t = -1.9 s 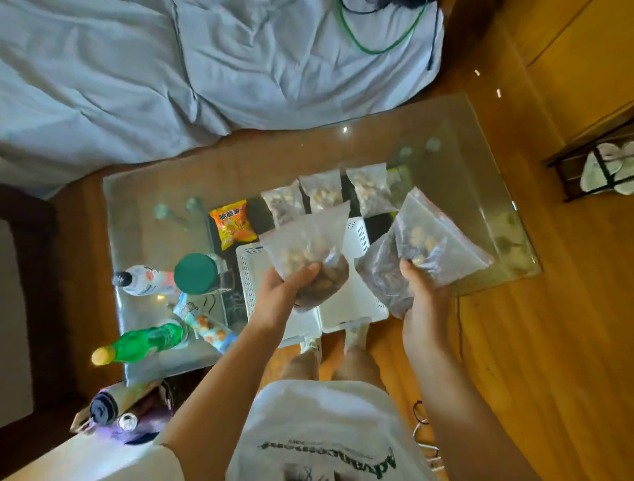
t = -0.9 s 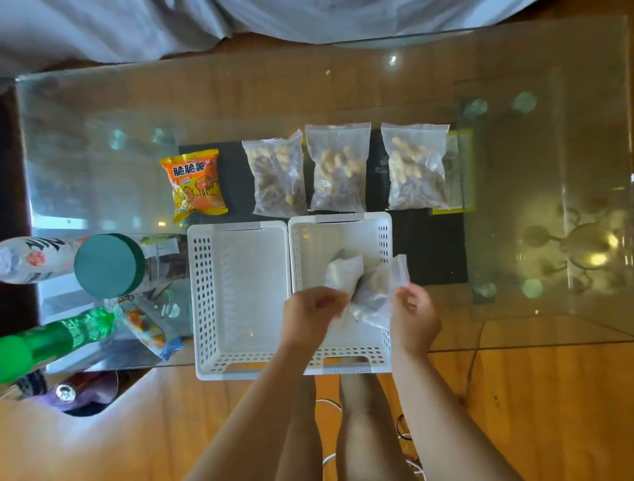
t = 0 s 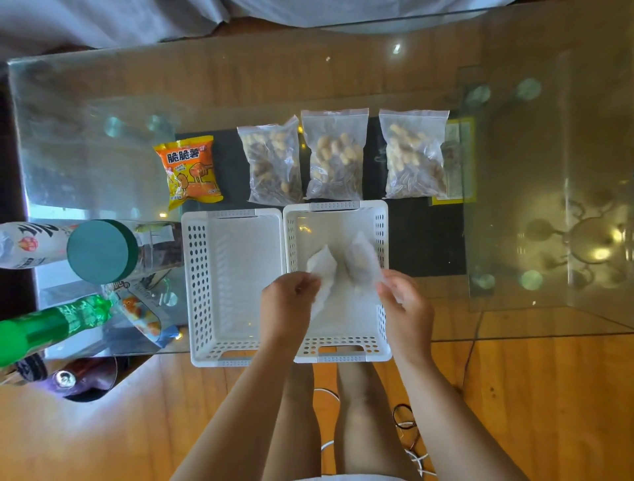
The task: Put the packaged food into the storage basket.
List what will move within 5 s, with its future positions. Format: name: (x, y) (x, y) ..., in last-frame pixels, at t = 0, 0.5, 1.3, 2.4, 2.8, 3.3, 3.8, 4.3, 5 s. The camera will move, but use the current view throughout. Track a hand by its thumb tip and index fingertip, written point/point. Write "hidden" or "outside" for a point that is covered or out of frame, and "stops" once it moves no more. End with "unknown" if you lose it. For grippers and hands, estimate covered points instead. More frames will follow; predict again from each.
clear zip bag of nuts: (321, 274) (339, 242) (323, 222) (317, 212) stops
clear zip bag of nuts: (364, 262) (327, 291) (320, 265) (321, 259) stops
clear zip bag of nuts: (335, 156) (335, 156) (335, 156) (335, 156) (342, 153) (371, 132) (367, 131) (368, 150) (379, 144)
clear zip bag of nuts: (414, 155) (414, 155) (414, 155) (414, 155) (413, 156) (446, 153) (453, 165) (442, 167) (458, 184)
left hand: (314, 278)/(316, 291) (332, 237)/(335, 231) (306, 216)/(303, 199) (335, 117)/(336, 97) (341, 120)/(343, 120) (360, 127)/(360, 119) (352, 121)/(339, 142) (362, 144)/(345, 159) (367, 125)/(345, 155)
right hand: (380, 282)/(376, 273) (346, 290)/(330, 286) (334, 258)/(331, 258) (411, 119)/(411, 96) (419, 119)/(414, 126) (460, 147)/(454, 146) (472, 158)/(472, 165) (436, 172)/(448, 182) (464, 187)/(482, 206)

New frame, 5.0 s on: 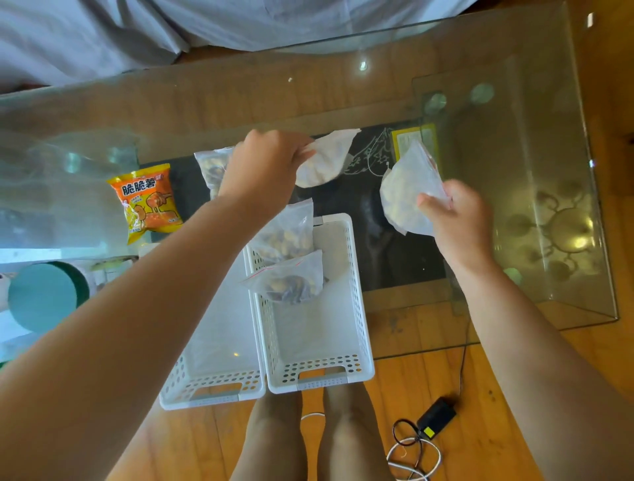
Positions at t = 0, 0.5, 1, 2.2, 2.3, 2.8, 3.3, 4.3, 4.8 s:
clear zip bag of nuts: (325, 159) (324, 364) (329, 382) (305, 359) stops
clear zip bag of nuts: (412, 191) (387, 332) (294, 357) (298, 327) (297, 327) (302, 320) stops
clear zip bag of nuts: (215, 171) (215, 171) (215, 171) (215, 171) (215, 171) (215, 171) (215, 171) (234, 188) (235, 176)
left hand: (312, 140)/(295, 172) (285, 377)/(319, 355) (278, 406)/(305, 391) (260, 397)/(255, 332) (261, 397)/(260, 330) (251, 386)/(259, 330) (223, 351)/(242, 367) (200, 279)/(199, 225) (202, 283)/(197, 233)
right hand: (421, 193)/(439, 211) (405, 327)/(410, 353) (315, 365)/(305, 372) (338, 309)/(321, 306) (337, 308)/(312, 311) (328, 282)/(308, 285) (298, 159)/(290, 158) (227, 151)/(230, 140) (246, 169)/(256, 173)

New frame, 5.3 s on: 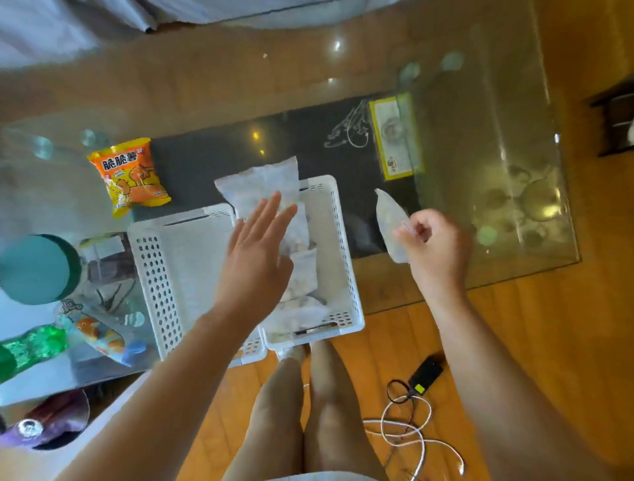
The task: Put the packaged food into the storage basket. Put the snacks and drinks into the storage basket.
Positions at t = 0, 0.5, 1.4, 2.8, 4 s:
clear zip bag of nuts: (394, 226) (395, 256) (404, 255) (332, 264) (338, 259)
left hand: (287, 247)/(294, 198) (330, 268)/(339, 231) (327, 281)/(335, 254) (299, 288)/(308, 264) (119, 343)/(131, 321)
right hand: (398, 225)/(403, 225) (408, 256)/(408, 251) (420, 256)/(421, 265) (331, 262)/(326, 264) (218, 222)/(205, 214)

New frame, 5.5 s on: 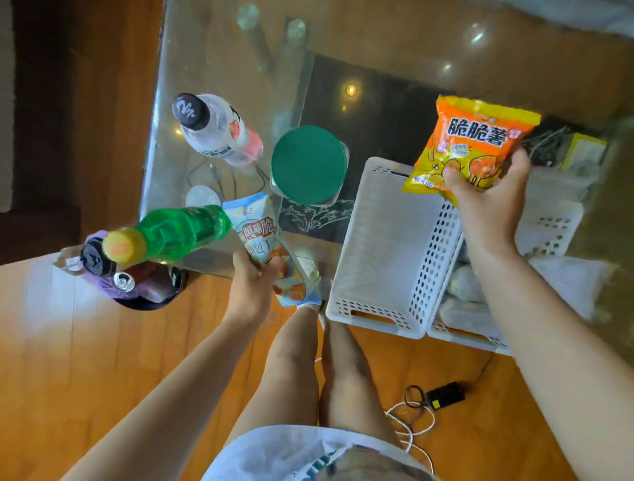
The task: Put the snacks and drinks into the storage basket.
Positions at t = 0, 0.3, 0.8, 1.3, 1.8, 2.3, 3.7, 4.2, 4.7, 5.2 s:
orange and yellow snack packet: (470, 149) (458, 248) (427, 254) (422, 256) (420, 251) (417, 254) (406, 251) stops
blue and white snack packet: (267, 248) (323, 267) (396, 234) (383, 233) (380, 234) (380, 235) (350, 256) stops
clear jar with green lid: (309, 167) (309, 167) (309, 167) (309, 167) (309, 167) (309, 167) (309, 167) (298, 175) (275, 244) (283, 250)
left hand: (276, 257)/(264, 251) (335, 288)/(318, 271) (390, 261)/(375, 242) (372, 258)/(366, 246) (374, 282)/(372, 244) (374, 283)/(378, 245) (198, 266)/(147, 230) (179, 266)/(166, 182) (185, 268)/(184, 208) (188, 268)/(187, 208)
right hand: (445, 170)/(502, 143) (435, 266)/(489, 241) (410, 270)/(461, 243) (407, 267)/(455, 248) (411, 260)/(454, 242) (404, 277)/(418, 241) (301, 180)/(313, 107) (289, 215)/(291, 140) (268, 278)/(268, 211) (281, 201)/(322, 171)

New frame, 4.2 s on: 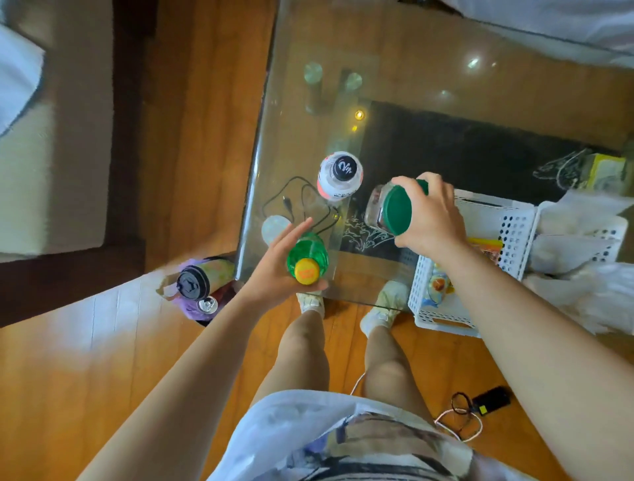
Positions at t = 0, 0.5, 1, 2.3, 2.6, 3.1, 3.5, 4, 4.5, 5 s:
clear jar with green lid: (398, 207) (377, 263) (382, 269) (382, 269) (382, 269) (394, 270) (405, 269) stops
green bottle with yellow cap: (307, 259) (310, 259) (311, 258) (403, 220) (400, 219) (398, 220) (398, 220) (395, 219) (397, 216) (390, 215)
white and pink bottle with black cap: (340, 176) (340, 176) (340, 176) (433, 217) (435, 224) stops
left hand: (326, 285)/(313, 219) (326, 286)/(325, 239) (326, 286)/(324, 239) (415, 244)/(417, 201) (411, 243)/(412, 200) (396, 271)/(384, 241) (404, 270)/(390, 247) (411, 244)/(384, 189) (411, 243)/(399, 196) (397, 271)/(391, 254)
right hand: (394, 240)/(397, 181) (379, 292)/(378, 237) (396, 230)/(425, 204) (440, 233)/(436, 201) (439, 241)/(435, 214) (441, 241)/(438, 211) (440, 240)/(437, 209) (440, 238)/(439, 205) (439, 237)/(437, 205) (411, 269)/(416, 257)

